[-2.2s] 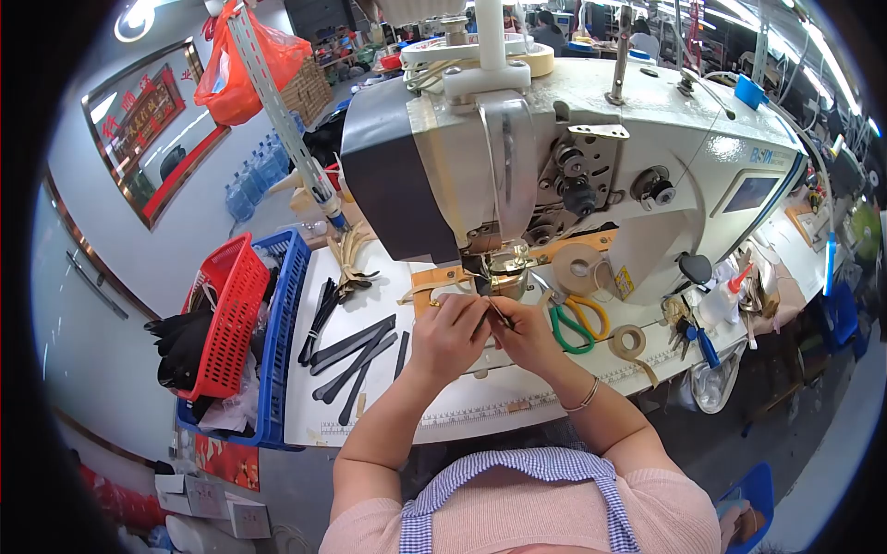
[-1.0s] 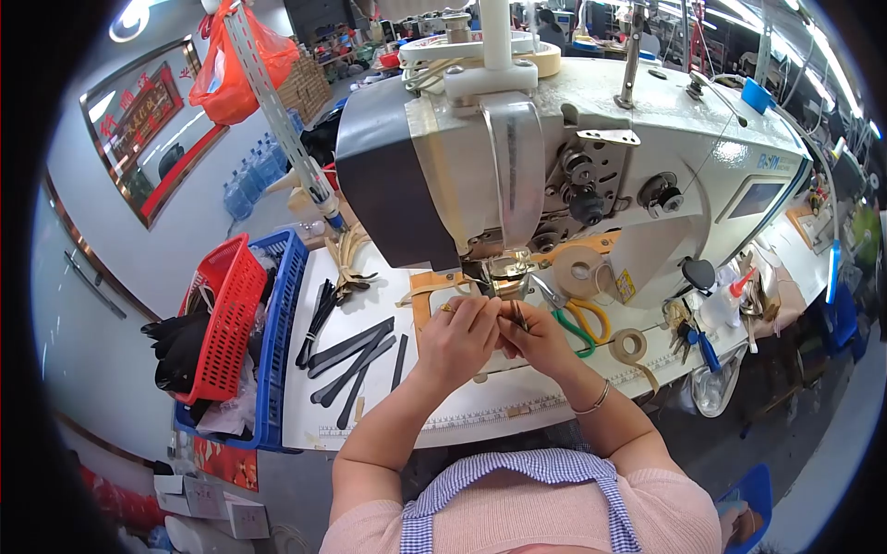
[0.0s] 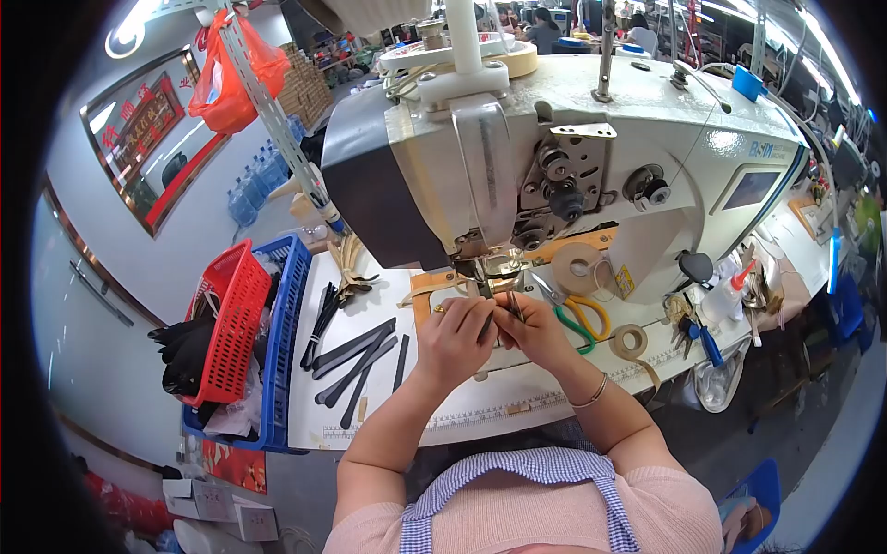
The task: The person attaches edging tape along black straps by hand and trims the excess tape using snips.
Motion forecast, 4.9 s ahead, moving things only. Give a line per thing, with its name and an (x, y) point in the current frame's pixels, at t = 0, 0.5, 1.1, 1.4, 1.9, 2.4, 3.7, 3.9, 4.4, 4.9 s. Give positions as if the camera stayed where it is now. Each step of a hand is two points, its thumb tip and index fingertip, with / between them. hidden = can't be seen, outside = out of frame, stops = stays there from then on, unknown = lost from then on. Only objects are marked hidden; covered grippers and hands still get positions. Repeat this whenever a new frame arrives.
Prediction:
small thread snips: (514, 307) (511, 309) (511, 307) (510, 309) (507, 309) (525, 325) (478, 355) (482, 354) (477, 360) (569, 371)
black strap: (484, 291) (484, 289) (484, 289) (483, 283) (482, 280) (481, 283) (428, 314) (432, 307) (433, 308) (401, 278)
left hand: (487, 320)/(488, 306) (485, 322)/(489, 307) (486, 320)/(491, 305) (484, 313)/(488, 298) (473, 303)/(479, 293) (476, 306)/(476, 290) (447, 374)/(430, 324) (452, 372)/(435, 322) (453, 380)/(440, 331) (390, 322)/(395, 293)
right hand: (494, 310)/(485, 312) (492, 310)/(485, 312) (492, 310)/(483, 308) (492, 308)/(481, 306) (490, 309)/(480, 306) (509, 329)/(502, 323) (465, 366)/(466, 361) (467, 364)/(469, 360) (464, 367)/(464, 364) (552, 370)/(551, 369)

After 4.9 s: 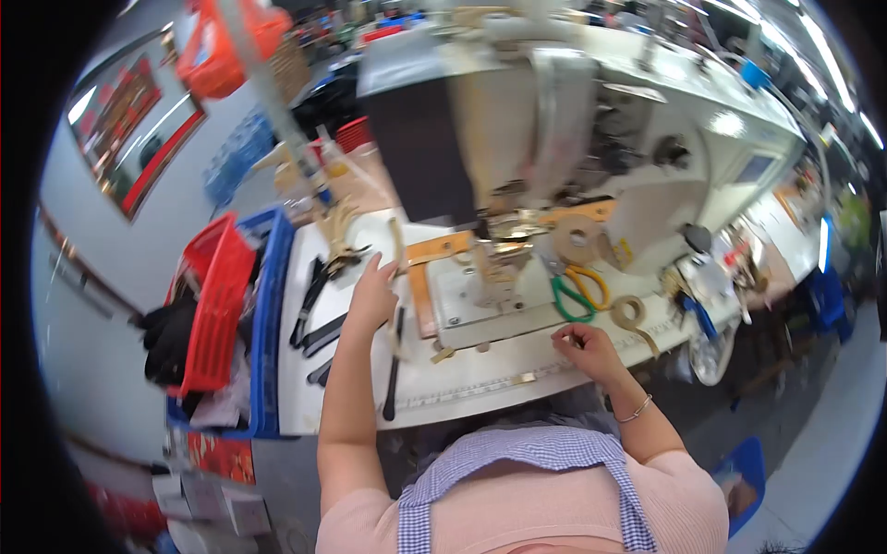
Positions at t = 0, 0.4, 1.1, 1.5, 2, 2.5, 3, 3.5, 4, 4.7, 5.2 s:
small thread snips: (575, 339) (659, 333) (804, 389) (761, 366) hidden hidden hidden hidden hidden (546, 383) (526, 365)
beige edging tape strip: (647, 341) (650, 333) (747, 352) (686, 363) (592, 351) (561, 378) (478, 400) (508, 382) (547, 386) (513, 381) (469, 393)
small beige tape roll: (628, 312) (628, 312) (627, 301) (624, 294) stops
left hand: (387, 292)/(392, 262) (500, 374)/(498, 340) (623, 323)/(631, 305) (631, 345)/(642, 326) (556, 361)/(562, 374) (508, 411)/(511, 428) (276, 503)/(280, 497) (500, 429)/(486, 424) (416, 457)/(436, 461) (530, 413)/(524, 367) (382, 311)/(402, 301)
right hand: (559, 339)/(556, 338) (647, 335)/(655, 329) (805, 381)/(802, 376) (738, 364)/(732, 355) (634, 366)/(642, 352) (639, 299)/(638, 300) (643, 294)/(642, 295) (638, 300)/(642, 299) (650, 299)/(658, 294) (525, 398)/(516, 393) (525, 438)/(515, 432)

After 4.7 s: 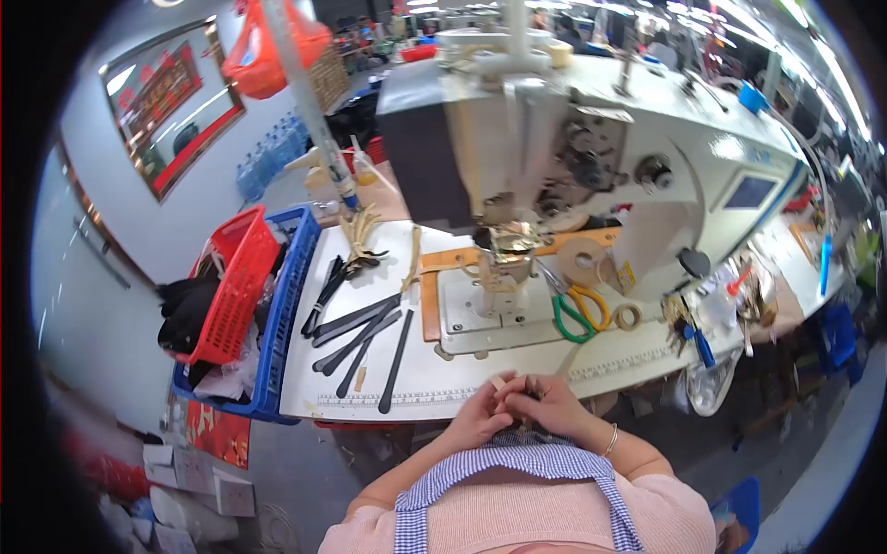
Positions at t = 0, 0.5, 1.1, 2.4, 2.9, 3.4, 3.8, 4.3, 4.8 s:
small thread snips: (531, 388) (515, 370) (497, 349) (504, 355) (526, 331) (546, 306) (526, 309) (519, 318) (519, 320)
black strap: (396, 361) (396, 361) (396, 361) (396, 361) (402, 361) (433, 362) (490, 354) stops
beige edging tape strip: (502, 385) (458, 393) (473, 336) (490, 350) (604, 368) (517, 359) (484, 391) (476, 396) (474, 398)
left hand: (513, 415)/(514, 374) (388, 306)/(408, 299) (448, 353)/(446, 308) (478, 347)/(484, 338) (415, 328)/(408, 319) (439, 326)/(439, 318) (484, 324)/(484, 321) (478, 325)/(480, 326) (479, 329)/(478, 324)
right hand: (509, 400)/(501, 395) (509, 443)/(501, 437) (471, 352)/(474, 352) (484, 356)/(482, 358) (677, 295)/(674, 292) (525, 303)/(524, 302) (500, 317)/(499, 313) (492, 322)/(489, 317) (492, 325)/(489, 321)

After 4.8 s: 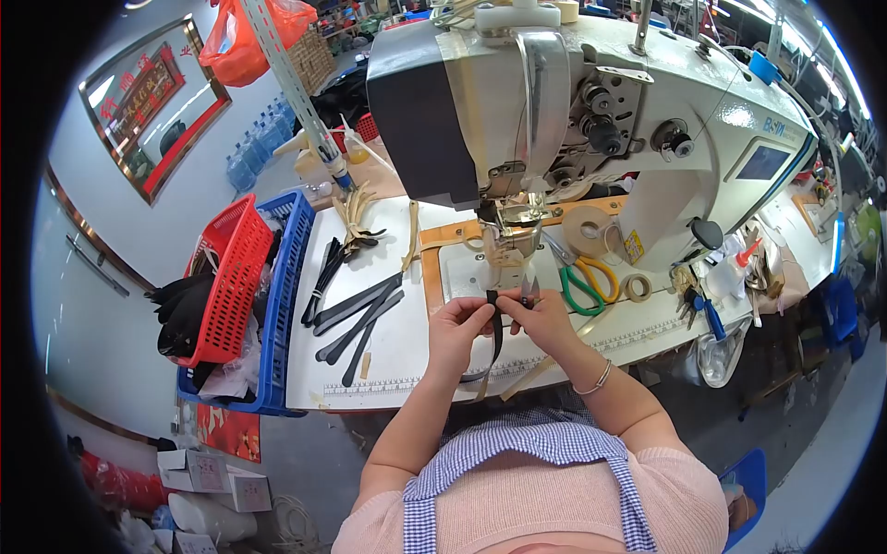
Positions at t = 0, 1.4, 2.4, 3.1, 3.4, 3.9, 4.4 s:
small thread snips: (528, 296) (518, 297) (544, 242) (543, 292) (551, 287) (546, 280) (541, 249)
black strap: (496, 337) (494, 345) (506, 290) (516, 293) (517, 295) (512, 257) (510, 244)
beige edging tape strip: (485, 381) (483, 376) (483, 370) (489, 374) (497, 366) (506, 343) (506, 323)
left hand: (487, 308)/(485, 302) (483, 315)/(480, 310) (490, 231)/(489, 234) (506, 295)/(519, 280) (516, 298)/(520, 284) (512, 294)/(519, 280) (501, 257)/(509, 241)
right hand: (500, 303)/(497, 298) (496, 308)/(493, 312) (508, 251)/(508, 261) (518, 303)/(508, 297) (522, 295)/(512, 287) (521, 289)/(509, 280) (516, 259)/(503, 254)

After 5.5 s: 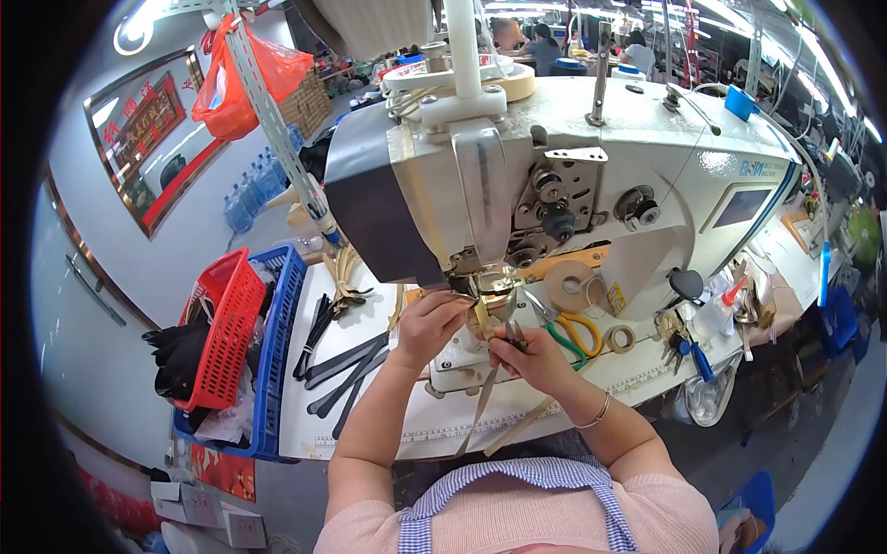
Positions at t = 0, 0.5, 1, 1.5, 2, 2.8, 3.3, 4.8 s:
small thread snips: (514, 339) (497, 337) (496, 334) (493, 335) (497, 330) (496, 333) (495, 334) (506, 326)
black strap: (462, 288) (459, 290) (455, 296) (456, 295) (446, 302) (455, 323) (467, 329) (479, 330)
left hand: (463, 310)/(467, 302) (466, 309)/(465, 304) (463, 313)/(467, 303) (455, 312)/(457, 305) (454, 300)/(456, 290) (451, 323)/(457, 308) (467, 333)/(469, 319) (481, 346)/(480, 327)

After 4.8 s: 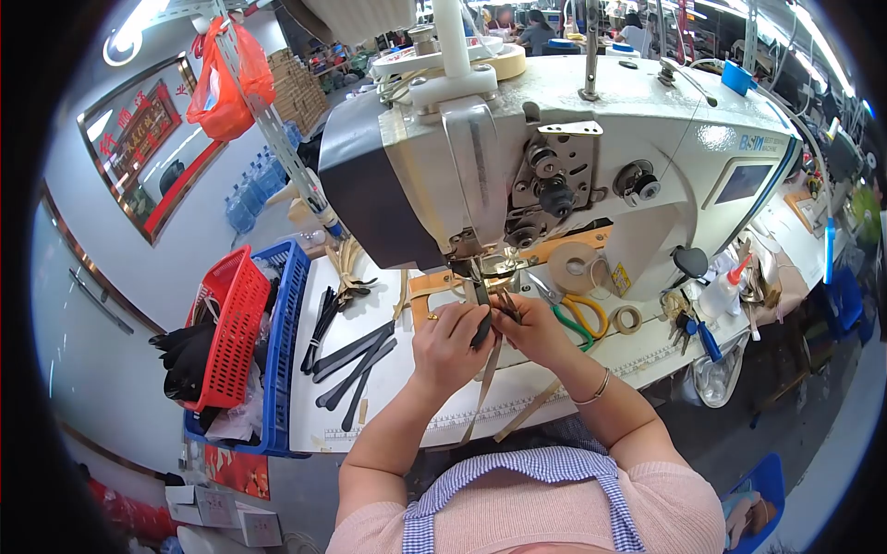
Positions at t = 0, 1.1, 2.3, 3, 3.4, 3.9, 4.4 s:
small thread snips: (510, 309) (511, 309) (508, 327) (462, 353) (469, 352) (501, 351) (561, 330)
black strap: (482, 313) (481, 282) (459, 291) (432, 312) (432, 305) (409, 284) (409, 284)
beige edging tape strip: (488, 377) (491, 370) (468, 395) (437, 415) (439, 411) (429, 417) (522, 383)
left hand: (485, 329)/(484, 310) (475, 304)/(477, 293) (463, 287)/(456, 258) (446, 376)/(437, 325) (451, 369)/(441, 320) (445, 333)/(437, 304) (510, 426)/(521, 387)
right hand: (492, 315)/(486, 319) (493, 316)/(486, 314) (516, 331)/(506, 323) (447, 362)/(449, 358) (456, 357)/(457, 354) (475, 364)/(472, 354) (556, 319)/(558, 314)

